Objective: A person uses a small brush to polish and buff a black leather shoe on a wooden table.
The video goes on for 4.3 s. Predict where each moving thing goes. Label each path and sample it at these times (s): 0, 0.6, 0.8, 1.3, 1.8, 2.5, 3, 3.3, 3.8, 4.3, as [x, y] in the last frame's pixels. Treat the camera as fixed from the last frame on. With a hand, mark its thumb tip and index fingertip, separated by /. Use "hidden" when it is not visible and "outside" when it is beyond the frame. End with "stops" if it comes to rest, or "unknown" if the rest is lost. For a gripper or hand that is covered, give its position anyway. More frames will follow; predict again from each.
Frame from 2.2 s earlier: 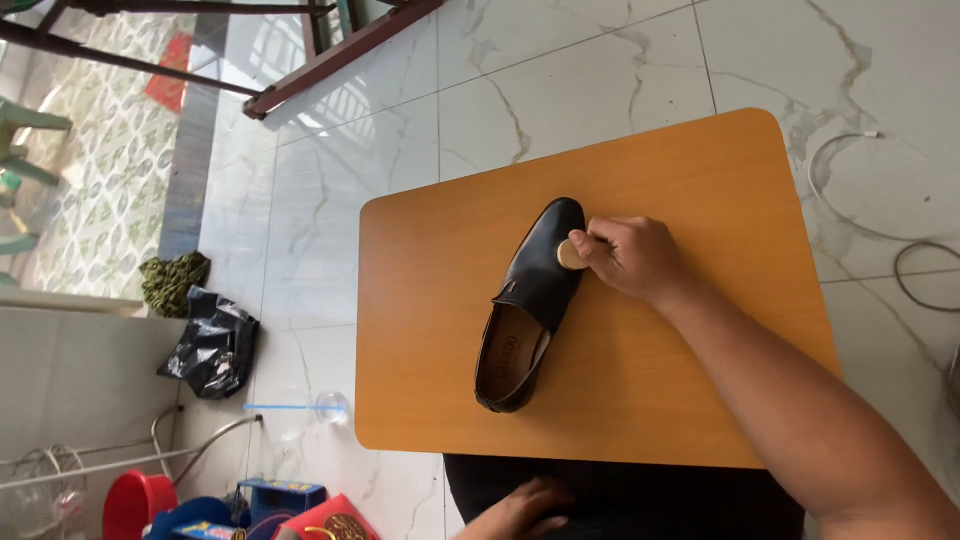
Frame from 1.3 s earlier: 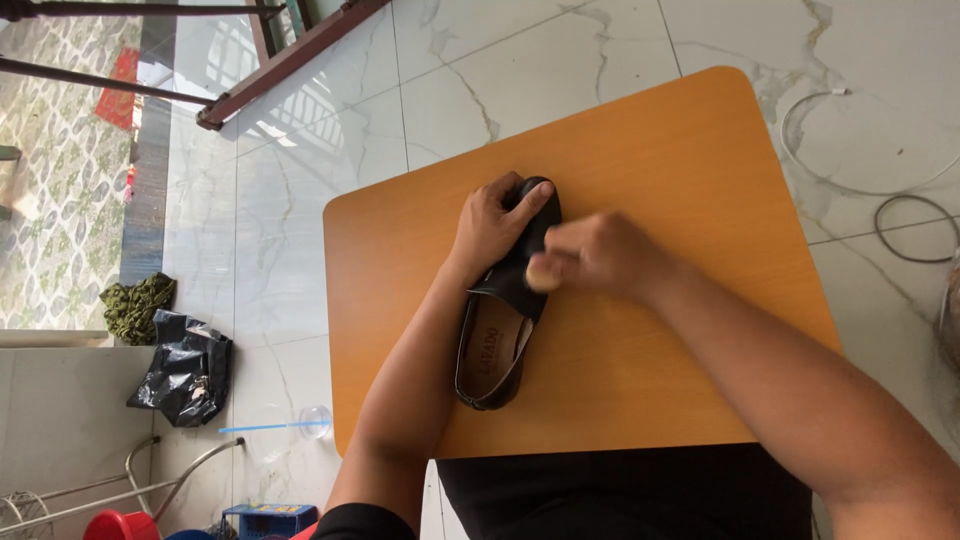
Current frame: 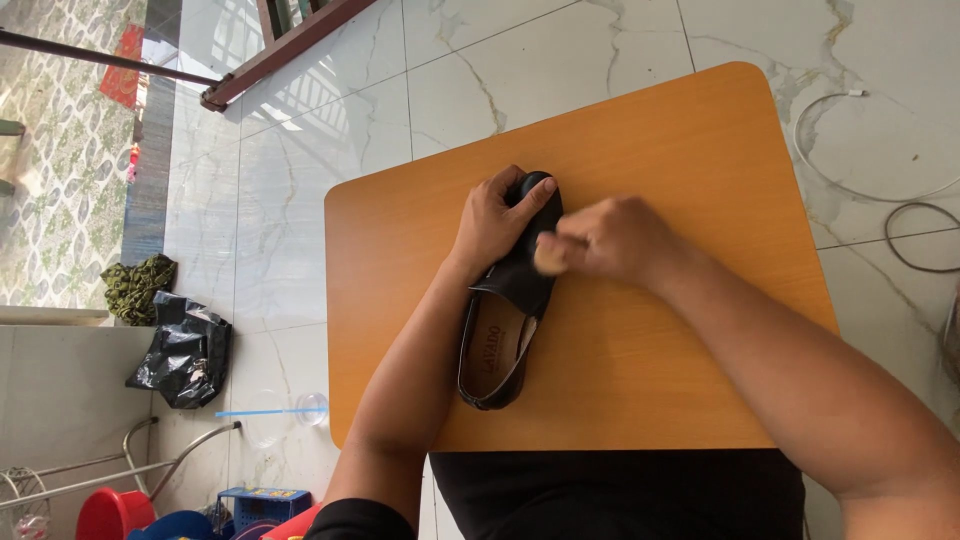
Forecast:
small wooden shoe brush: [550, 256] [536, 265] [527, 311] [538, 284] [545, 264] [527, 295] [525, 308] [561, 225] [560, 231] [555, 255]
right hand: [544, 252]/[581, 252] [532, 260]/[570, 261] [523, 298]/[558, 290] [535, 273]/[572, 272] [540, 254]/[580, 259] [521, 289]/[563, 286] [519, 298]/[564, 290] [556, 223]/[589, 232] [552, 235]/[586, 238] [546, 257]/[578, 251]

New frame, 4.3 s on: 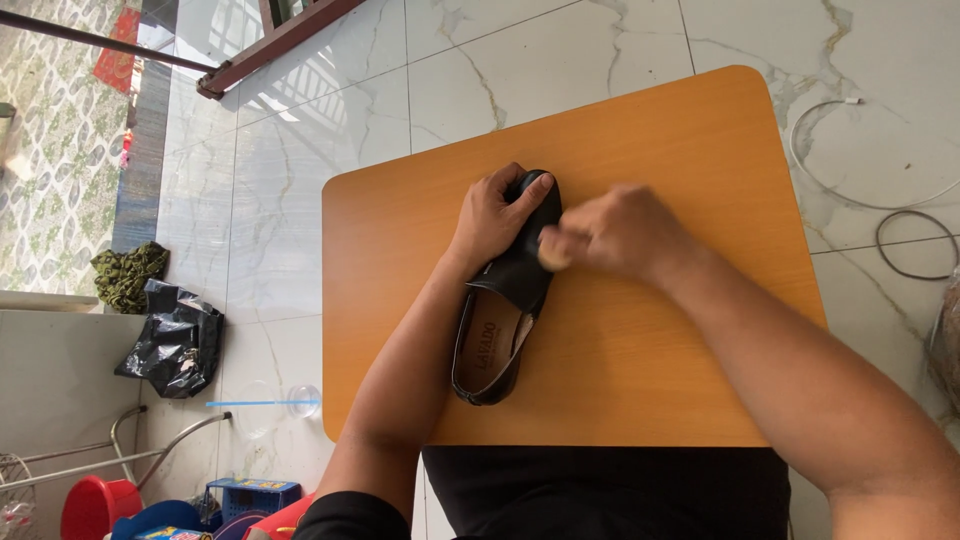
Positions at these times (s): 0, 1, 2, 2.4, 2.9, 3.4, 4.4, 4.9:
small wooden shoe brush: [554, 251] [526, 315] [518, 324] [533, 296] [529, 313] [531, 310] [554, 254] [561, 241]
right hand: [544, 252]/[576, 247] [516, 303]/[564, 294] [508, 310]/[557, 302] [528, 285]/[573, 280] [524, 298]/[572, 294] [524, 294]/[566, 289] [549, 249]/[587, 251] [551, 245]/[590, 249]

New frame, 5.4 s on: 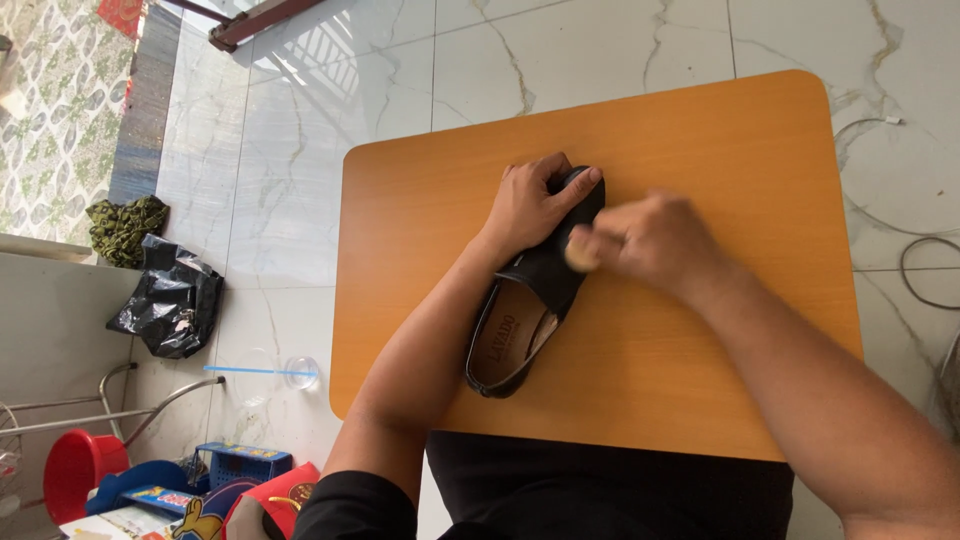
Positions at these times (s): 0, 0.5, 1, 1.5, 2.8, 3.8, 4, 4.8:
small wooden shoe brush: [582, 252] [545, 302] [548, 308] [565, 293] [601, 213] [567, 272] [572, 282] [561, 295]
right hand: [577, 255]/[613, 256] [543, 286]/[587, 291] [537, 294]/[578, 290] [551, 283]/[596, 278] [595, 201]/[623, 222] [570, 255]/[591, 268] [569, 262]/[594, 268] [559, 267]/[588, 280]

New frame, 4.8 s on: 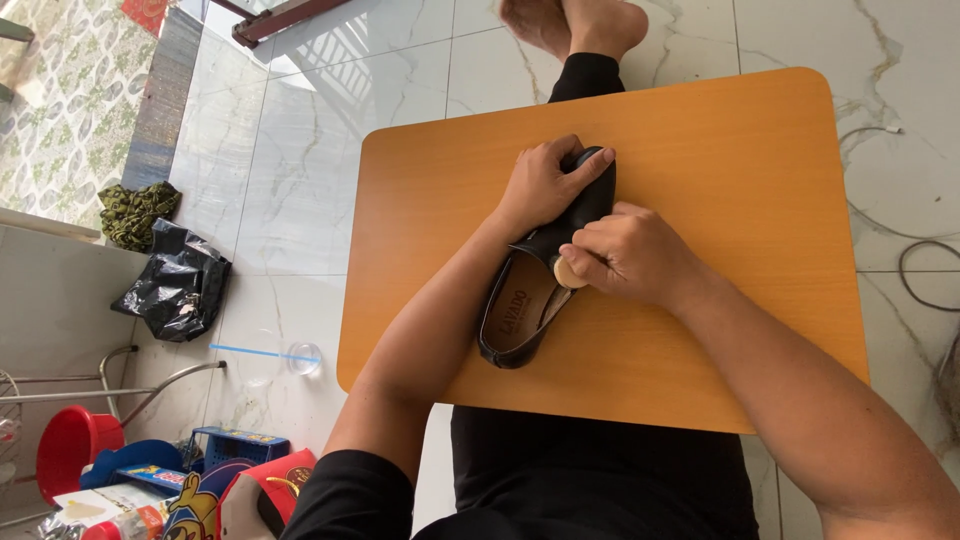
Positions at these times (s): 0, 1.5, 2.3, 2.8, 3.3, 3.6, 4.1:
small wooden shoe brush: [571, 270] [581, 259] [588, 240] [607, 220] [610, 222] [617, 196] [614, 202]
right hand: [571, 241]/[597, 257] [576, 234]/[609, 247] [585, 223]/[618, 240] [609, 197]/[637, 229] [612, 198]/[642, 228] [617, 178]/[648, 214] [610, 183]/[645, 215]

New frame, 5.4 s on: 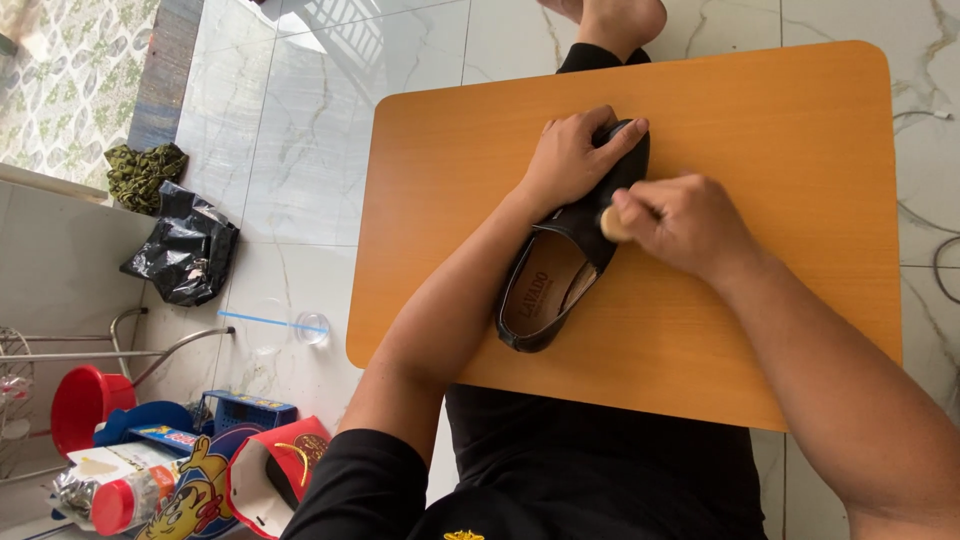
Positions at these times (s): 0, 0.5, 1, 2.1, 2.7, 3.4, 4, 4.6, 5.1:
small wooden shoe brush: [617, 222] [609, 253] [624, 209] [671, 131] [670, 136] [670, 153] [655, 163] [610, 216] [608, 256]
left hand: [644, 123]/[609, 148] [642, 121]/[609, 148] [644, 126]/[611, 149] [667, 162]/[633, 158] [661, 150]/[650, 145] [664, 172]/[654, 148] [638, 124]/[644, 143] [628, 109]/[655, 131] [647, 157]/[652, 146]
right hand: [621, 193]/[653, 224] [603, 225]/[637, 239] [627, 193]/[647, 207] [689, 103]/[696, 126] [689, 105]/[690, 144] [685, 122]/[701, 156] [654, 147]/[689, 170] [615, 189]/[657, 206] [610, 237]/[650, 250]

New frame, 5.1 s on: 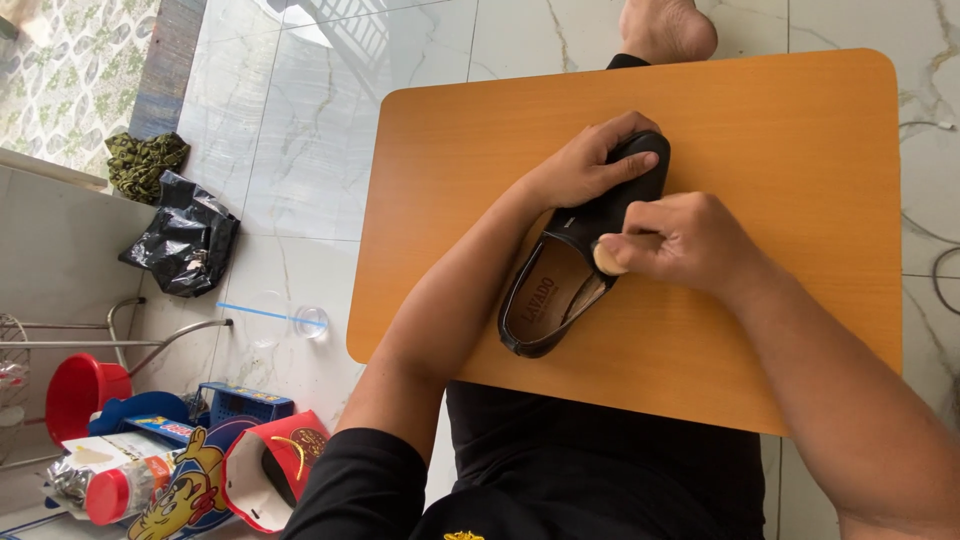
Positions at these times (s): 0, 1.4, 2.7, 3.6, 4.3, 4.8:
small wooden shoe brush: [612, 255] [606, 262] [617, 242] [627, 224] [647, 217] [632, 257]
left hand: [653, 157]/[657, 146] [677, 153]/[660, 151] [675, 152]/[654, 153] [673, 143]/[659, 153] stops
right hand: [614, 237]/[653, 250] [605, 254]/[652, 248] [614, 232]/[657, 222] [618, 208]/[622, 199] [625, 208]/[660, 196] [607, 221]/[647, 241]

